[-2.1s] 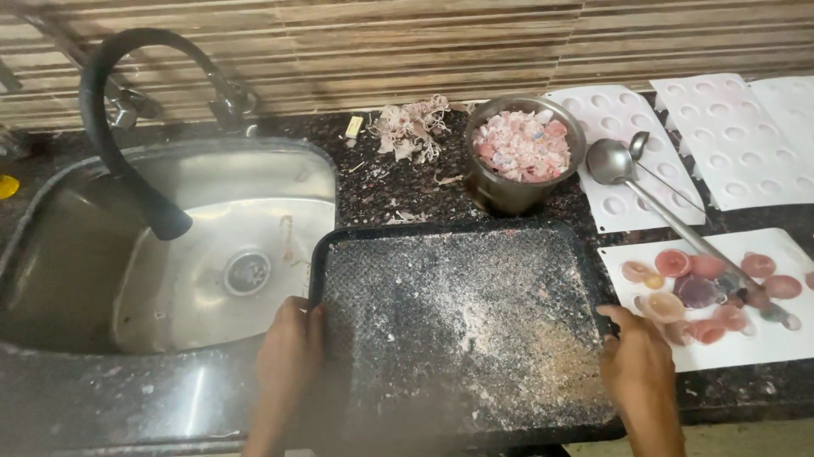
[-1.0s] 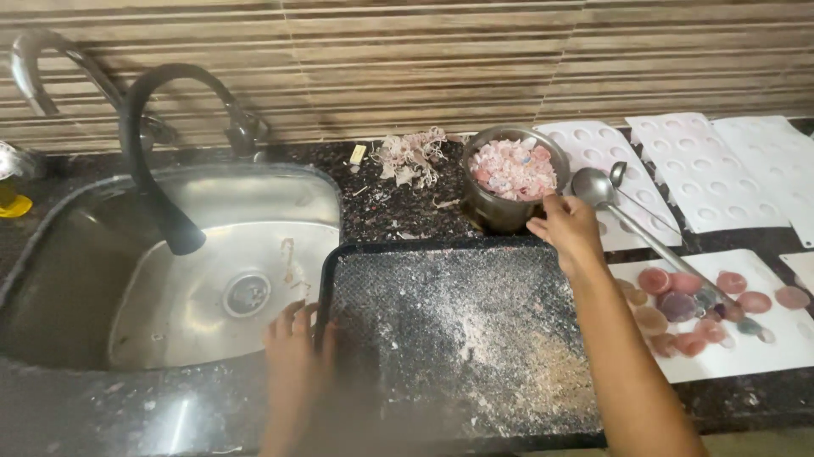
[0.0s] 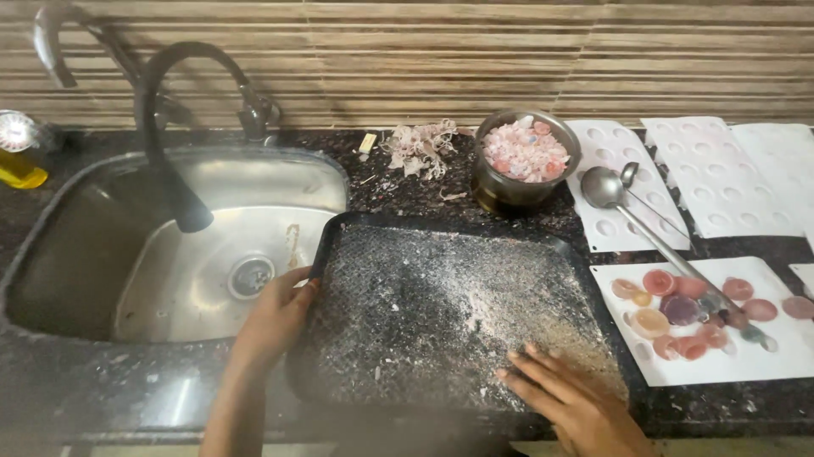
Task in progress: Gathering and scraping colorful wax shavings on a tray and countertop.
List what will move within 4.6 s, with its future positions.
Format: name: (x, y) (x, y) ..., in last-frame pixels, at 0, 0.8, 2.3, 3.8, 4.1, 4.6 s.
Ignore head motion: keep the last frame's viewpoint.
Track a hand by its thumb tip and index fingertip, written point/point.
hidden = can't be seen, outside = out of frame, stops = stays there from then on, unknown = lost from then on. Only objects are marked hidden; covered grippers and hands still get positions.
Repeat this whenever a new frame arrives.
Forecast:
large black tray: (458, 317) (536, 125) (531, 138) stops
clump of stringy wax shavings: hidden (430, 298) (430, 298) (438, 308) (434, 326) (436, 328)
pile of fine pink and white wax crumbs: hidden (434, 258) (434, 258) (432, 275) (427, 277) (419, 280)
left hand: (312, 285)/(318, 274) (405, 140)/(409, 123) (424, 240)/(401, 205) (422, 288)/(395, 251) (420, 297)/(423, 267) (414, 416)/(393, 304)
right hand: (526, 429)/(503, 371) (588, 188)/(556, 169) (458, 234)/(471, 207) (454, 291)/(454, 256) (442, 300)/(435, 273) (458, 400)/(462, 291)

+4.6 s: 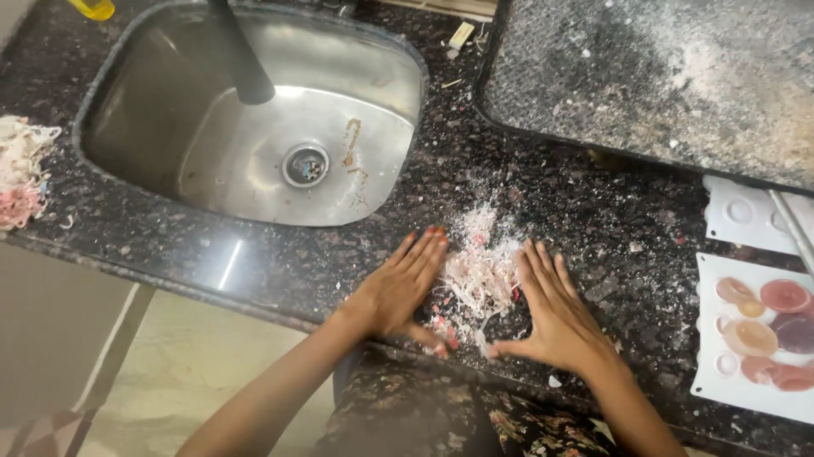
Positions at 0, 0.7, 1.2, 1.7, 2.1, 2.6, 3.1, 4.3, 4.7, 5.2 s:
clump of stringy wax shavings: (481, 277) (488, 269) (481, 265) (467, 274) (477, 272) (504, 250) (487, 194) (13, 142) (13, 142) hidden
pile of fine pink and white wax crumbs: (481, 231) (481, 231) (481, 231) (481, 231) (481, 231) (481, 231) (481, 231) (481, 231) (481, 231) (525, 237)
left hand: (438, 359)/(439, 241) (477, 298)/(458, 216) (428, 239)/(430, 198) (404, 241)/(421, 212) (449, 251)/(454, 222) (453, 246)/(458, 212) (237, 251)/(283, 210) (57, 192)/(58, 168) (347, 172)/(362, 147) (511, 272)/(491, 180)
right hand: (487, 357)/(523, 244) (470, 313)/(518, 229) (468, 303)/(500, 222) (444, 311)/(452, 233) (468, 275)/(471, 246) (498, 254)/(488, 229) (464, 183)/(458, 184) (20, 149)/(20, 137) (501, 243)/(504, 219) (514, 272)/(578, 230)

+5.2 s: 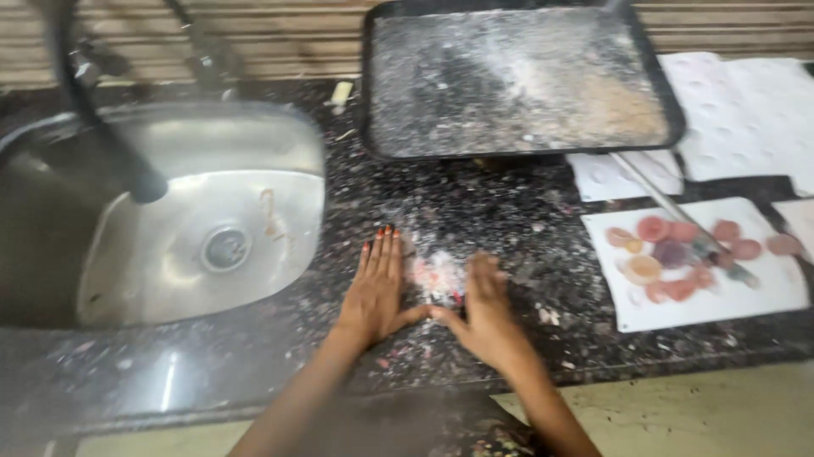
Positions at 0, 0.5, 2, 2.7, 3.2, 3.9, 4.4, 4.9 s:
pile of fine pink and white wax crumbs: (435, 275) (485, 280) (469, 271) (479, 260) (508, 275) stops
left hand: (432, 311)/(390, 234) (487, 312)/(476, 237) (449, 278)/(433, 225) (437, 290)/(443, 249) (441, 274)/(433, 234) (658, 297)/(677, 262) outside outside
right hand: (436, 309)/(477, 256) (633, 253)/(633, 234) (465, 300)/(496, 266) (454, 295)/(450, 272) (580, 288)/(585, 276) outside outside outside

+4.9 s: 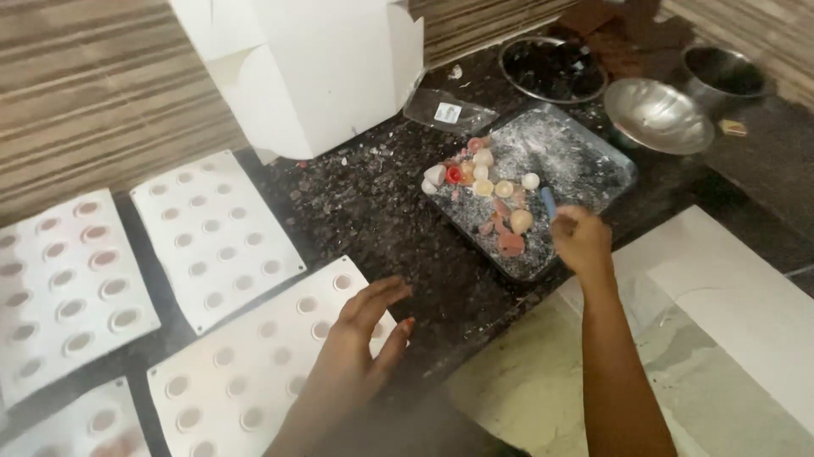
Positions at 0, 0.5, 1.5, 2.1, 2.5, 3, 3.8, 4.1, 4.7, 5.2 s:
small blue-handled knife: (548, 203) (574, 180) outside outside outside outside outside outside outside outside
left hand: (409, 328)/(408, 292) (363, 302)/(346, 276) outside outside outside outside outside outside outside outside
right hand: (556, 221)/(560, 212) (574, 184)/(584, 188) outside outside outside outside outside outside outside outside

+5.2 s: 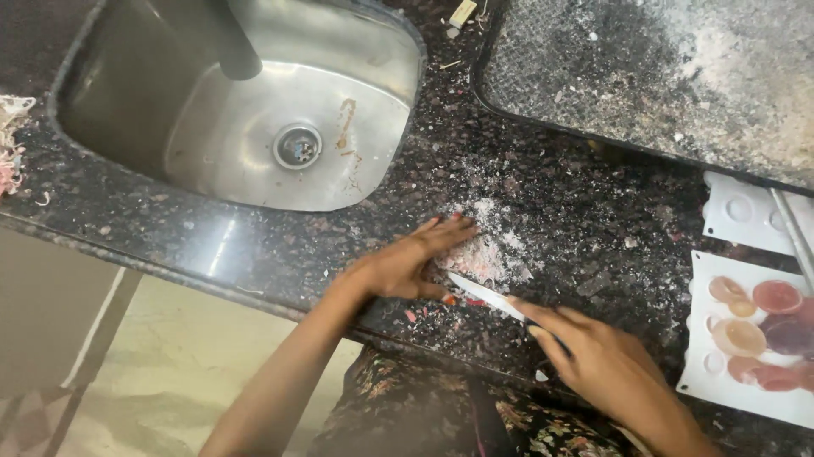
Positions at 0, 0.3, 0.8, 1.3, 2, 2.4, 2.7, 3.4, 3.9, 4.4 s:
small blue-handled knife: (511, 310) (601, 290) (579, 312) (588, 315) (578, 299) (575, 303) (543, 298) (538, 291) (511, 231) (545, 229)
left hand: (447, 303)/(478, 227) (451, 309)/(407, 213) (496, 294)/(453, 204) (506, 290)/(476, 199) (507, 290)/(476, 199) (506, 292)/(476, 200) (500, 290)/(472, 198) (486, 285)/(490, 219) (424, 250)/(413, 197) (449, 255)/(424, 202)
right hand: (533, 335)/(515, 295) (621, 335)/(616, 297) (614, 357)/(598, 321) (606, 339)/(593, 312) (601, 323)/(590, 305) (599, 326)/(581, 295) (563, 321)/(549, 308) (576, 336)/(544, 288) (553, 267)/(523, 233) (569, 256)/(547, 229)

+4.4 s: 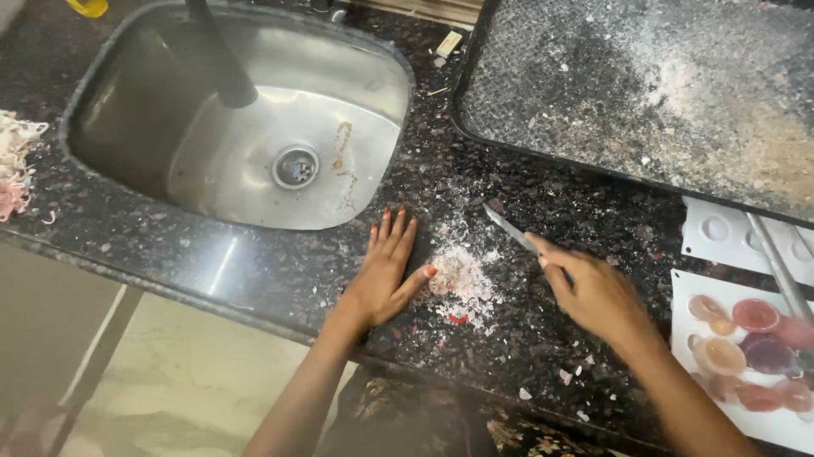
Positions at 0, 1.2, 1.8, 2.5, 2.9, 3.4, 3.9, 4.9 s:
small blue-handled knife: (525, 242) (501, 241) (501, 247) (481, 245) (515, 255) (486, 260) (499, 271) (472, 261)
left hand: (431, 267)/(408, 216) (434, 275)/(409, 219) (440, 277)/(408, 209) (444, 281)/(405, 207) (445, 279)/(409, 204) (446, 282)/(411, 205) stops
right hand: (548, 268)/(527, 243) (532, 258)/(502, 237) (538, 270)/(508, 250) (521, 268)/(493, 248) (538, 274)/(524, 266) (508, 281)/(493, 264) (522, 289)/(509, 272) (498, 286)/(483, 263)

